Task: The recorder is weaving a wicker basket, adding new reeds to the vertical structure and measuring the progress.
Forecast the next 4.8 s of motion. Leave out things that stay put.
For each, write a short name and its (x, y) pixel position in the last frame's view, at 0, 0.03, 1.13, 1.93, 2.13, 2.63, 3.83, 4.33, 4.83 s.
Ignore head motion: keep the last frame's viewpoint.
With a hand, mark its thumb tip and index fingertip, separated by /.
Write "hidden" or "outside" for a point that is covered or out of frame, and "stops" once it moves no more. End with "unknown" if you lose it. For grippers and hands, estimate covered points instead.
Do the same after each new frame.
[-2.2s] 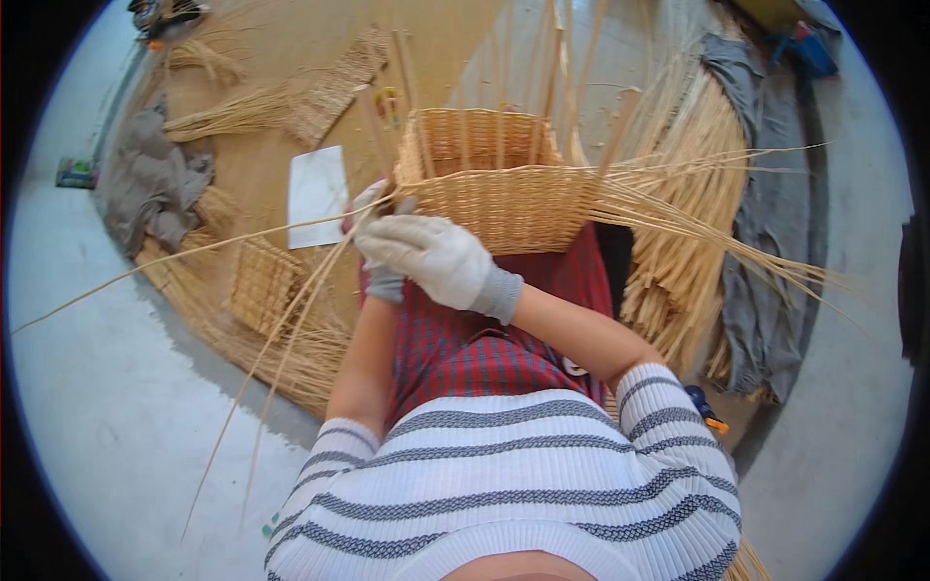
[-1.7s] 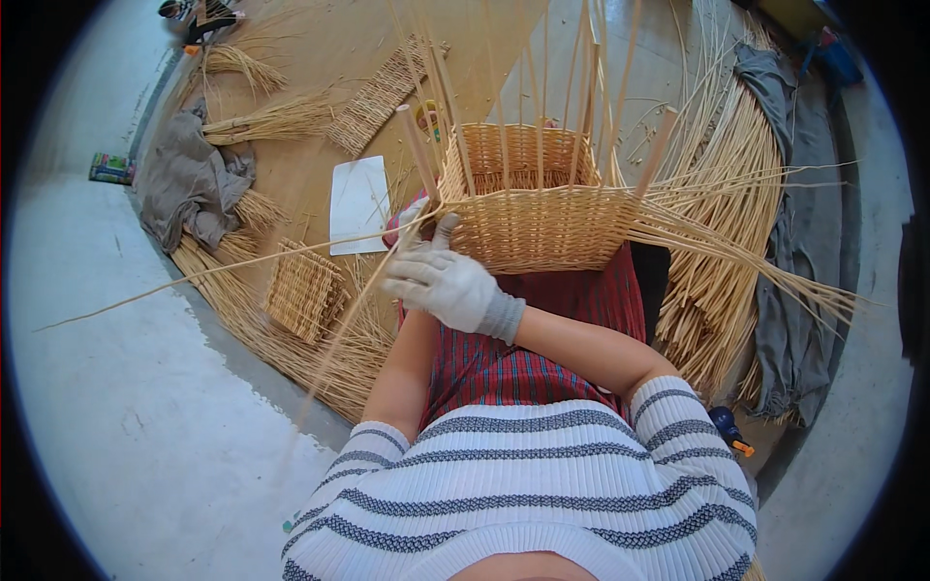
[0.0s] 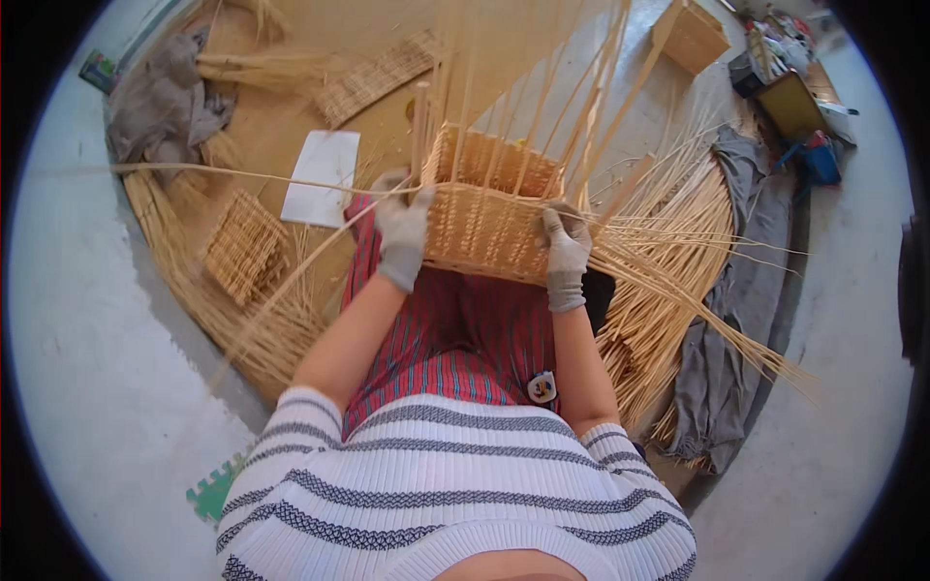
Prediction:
long weaving reed: (610, 250) (616, 250) (643, 261) hidden hidden hidden hidden hidden hidden
long weaving reed: (240, 173) (240, 173) (240, 173) (240, 173) (265, 202) (318, 192) (505, 171) (544, 191) (568, 205)
left hand: (433, 193)/(422, 181) (430, 203)/(419, 192) (517, 207)/(536, 154) (480, 242)/(487, 217) (363, 214)/(345, 201) (401, 207)/(403, 184) (418, 189)/(407, 178) (411, 211)/(404, 193) (456, 184)/(452, 171)
right hand: (547, 211)/(547, 203) (550, 211)/(550, 204) (599, 232)/(594, 228) (556, 260)/(554, 243) (456, 233)/(451, 200) (324, 226)/(327, 224) (553, 179)/(519, 196) (489, 146)/(470, 169) (527, 193)/(518, 188)

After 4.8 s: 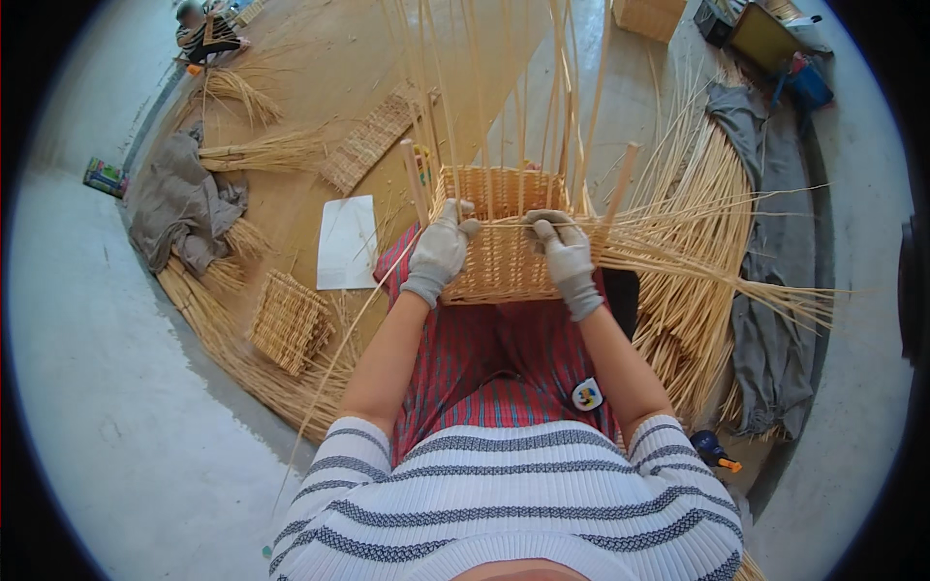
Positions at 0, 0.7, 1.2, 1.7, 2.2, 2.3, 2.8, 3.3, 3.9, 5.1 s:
wicker basket in progress: (506, 237) (507, 233) (521, 236) (505, 235) (522, 233) (517, 233) (518, 242) (506, 234) (507, 237) (487, 261)
small blue and white tape measure: (587, 394) (587, 394) (587, 394) (587, 394) (587, 394) (587, 394) (587, 394) (587, 394) (587, 394) (613, 353)
long weaving reed: (559, 222) (633, 242) (672, 258) hidden hidden hidden hidden hidden hidden hidden
long weaving reed: (334, 360) (334, 360) (334, 360) (334, 360) (331, 339) (447, 256) (500, 218) (609, 236) hidden hidden
left hand: (471, 222)/(465, 211) (514, 214)/(507, 191) (544, 222)/(541, 187) (550, 267)/(554, 240) (461, 240)/(431, 204) (455, 242)/(432, 206) (460, 227)/(451, 218) (485, 211)/(473, 189) (545, 234)/(551, 194) (558, 284)/(553, 250)
right hand: (538, 214)/(529, 211) (597, 233)/(595, 227) (635, 236)/(640, 220) (541, 220)/(549, 170) (412, 308)/(409, 296) (439, 276)/(441, 275) (474, 174)/(468, 146) (565, 223)/(564, 214) (599, 192)/(595, 171) (620, 316)/(609, 298)

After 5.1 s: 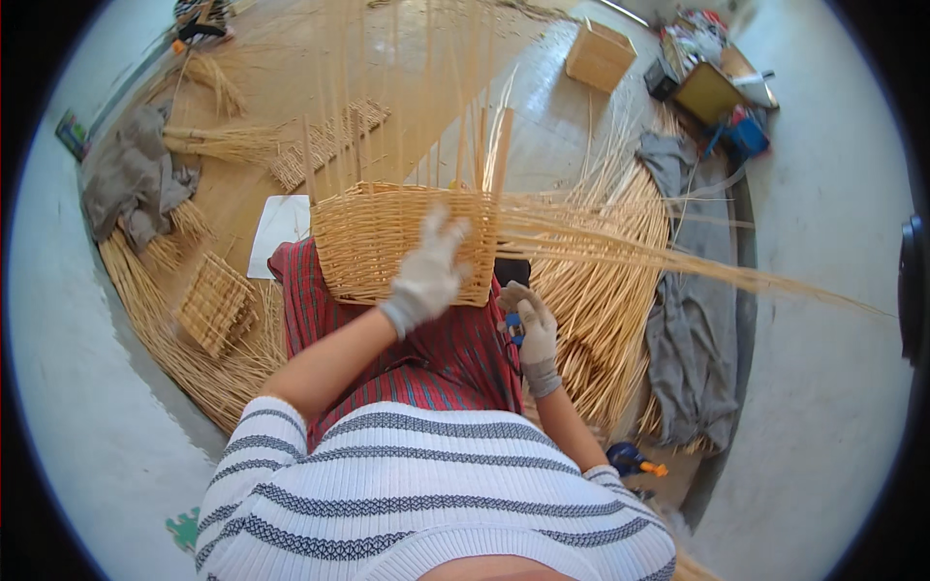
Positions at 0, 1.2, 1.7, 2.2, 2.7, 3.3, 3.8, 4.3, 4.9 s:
small blue and white tape measure: (514, 328) (522, 123) (518, 117) (514, 130) (487, 166) (481, 165) (502, 117) (539, 128) (500, 329)
left hand: (463, 266)/(461, 236) (312, 118)/(316, 116) (314, 119)/(318, 118) (310, 120)/(315, 120) (321, 145)/(325, 173) (317, 148)/(333, 164) (311, 122)/(324, 113) (310, 115)/(309, 99) (428, 196)/(438, 170)
right hand: (522, 302)/(512, 286) (528, 126)/(534, 127) (533, 124)/(522, 117) (523, 135)/(525, 134) (489, 131)/(478, 147) (479, 135)/(481, 154) (504, 117)/(514, 119) (530, 129)/(539, 136) (514, 305)/(504, 300)

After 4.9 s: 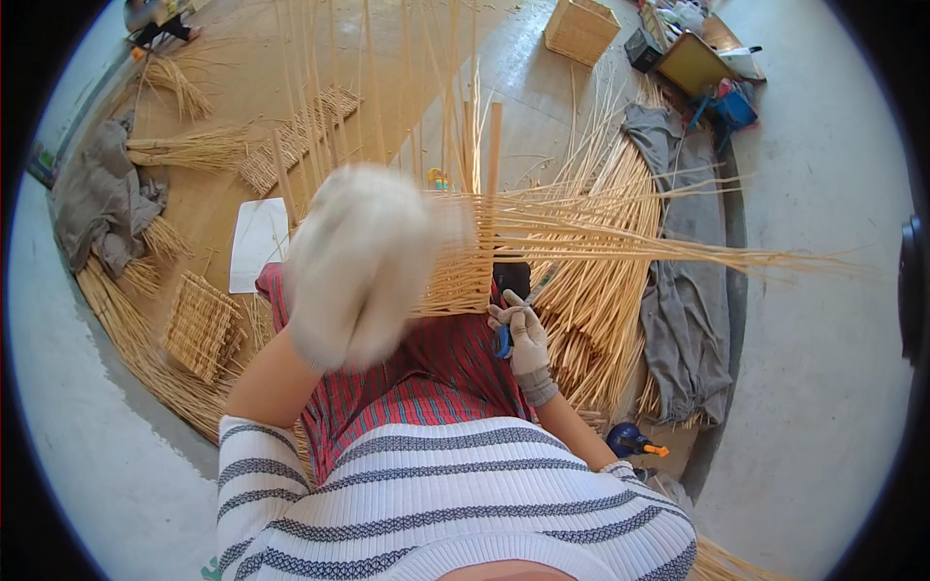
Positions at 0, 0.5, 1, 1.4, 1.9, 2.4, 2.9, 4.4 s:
wicker basket in progress: (443, 259) (355, 235) (313, 227) (370, 196) (401, 209) (442, 199) (454, 234) (404, 253)
small blue and white tape measure: (503, 338) (469, 303) (545, 263) (612, 229) (574, 158) (561, 144) (520, 185) (492, 294)
left hand: (440, 250)/(451, 219) (396, 182)/(380, 157) (196, 185)/(235, 167) (213, 228)/(219, 195) (238, 199)/(251, 166) (300, 94)/(322, 76) (364, 147)/(368, 165) (257, 199)/(296, 222)
right hand: (513, 310)/(501, 304) (475, 273)/(469, 279) (558, 255)/(559, 255) (619, 185)/(599, 187) (526, 83)/(514, 123) (559, 113)/(539, 113) (532, 159)/(521, 176) (514, 254)/(482, 264)

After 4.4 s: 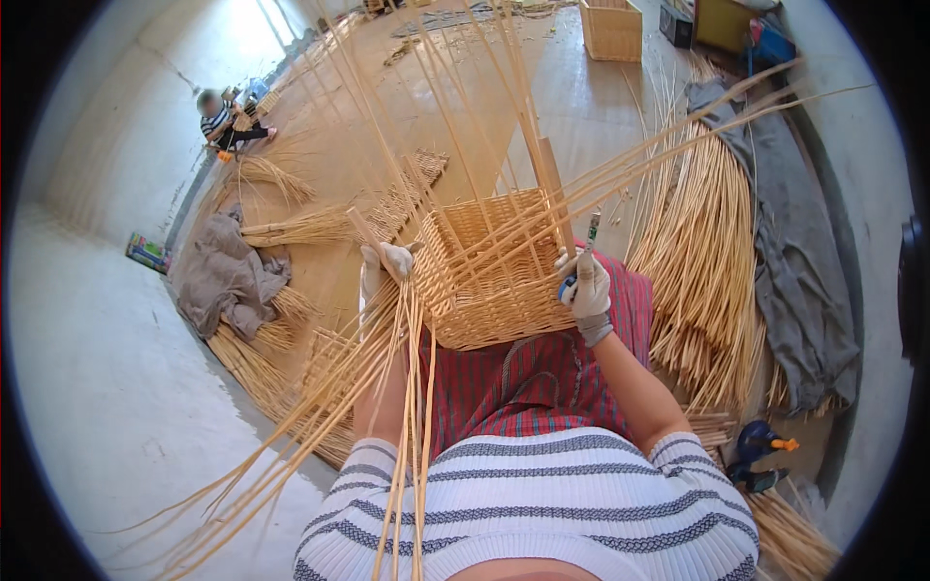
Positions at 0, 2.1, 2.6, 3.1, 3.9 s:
wicker basket in progress: (494, 272) (520, 260) (511, 265) (495, 271) (498, 269)
small blue and white tape measure: (567, 290) hidden (606, 385) stops
long weaving reed: hidden hidden hidden (383, 485) (626, 249)
left hand: (364, 245)/(400, 260) (428, 282)/(425, 277) (463, 320)/(453, 304) (419, 321)/(402, 294) (483, 329)/(454, 304)
right hand: (594, 255)/(571, 271) (570, 345)/(578, 333) (445, 393)/(420, 360) (433, 415)/(393, 420) (567, 265)/(575, 257)

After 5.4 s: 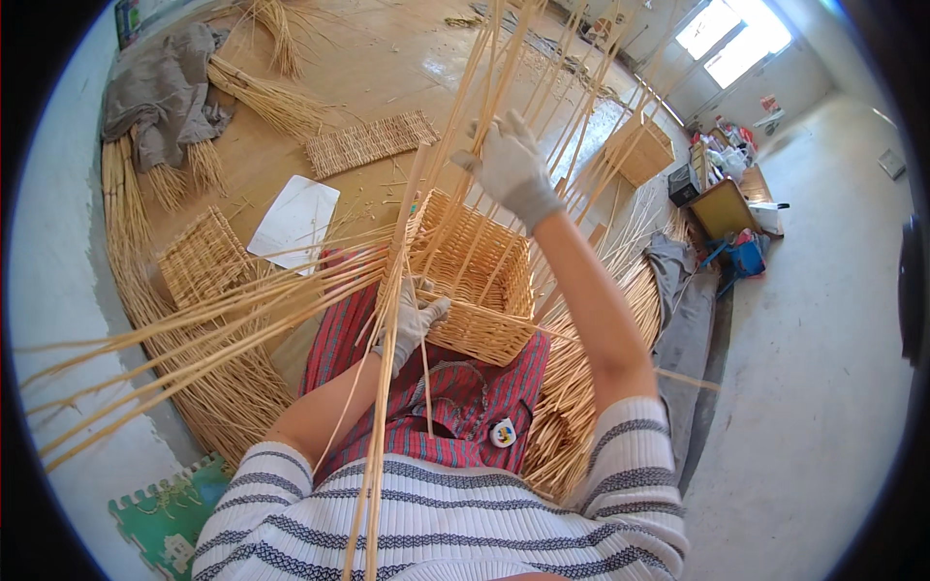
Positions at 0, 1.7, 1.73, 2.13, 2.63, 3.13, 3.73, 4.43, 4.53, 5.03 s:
long weaving reed: (559, 337) (608, 259) (614, 265) (520, 242) (519, 211) (544, 229) (544, 233) (566, 312) (599, 303) (621, 321)
left hand: (446, 299)/(431, 289) (430, 291)/(428, 284) (429, 293)/(426, 280) (487, 296)/(480, 301) (485, 287)/(477, 295) (485, 290)/(477, 299) (489, 291)/(476, 305) (502, 294)/(475, 292) (500, 293)/(473, 293) (489, 285)/(488, 300)
right hand: (476, 151)/(484, 138) (575, 246)/(573, 223) (583, 264)/(580, 242) (541, 235)/(552, 208) (524, 202)/(544, 171) (625, 152)/(663, 128) (553, 232)/(582, 209) (574, 316)/(533, 332) (587, 315)/(551, 336) (599, 329)/(580, 337)

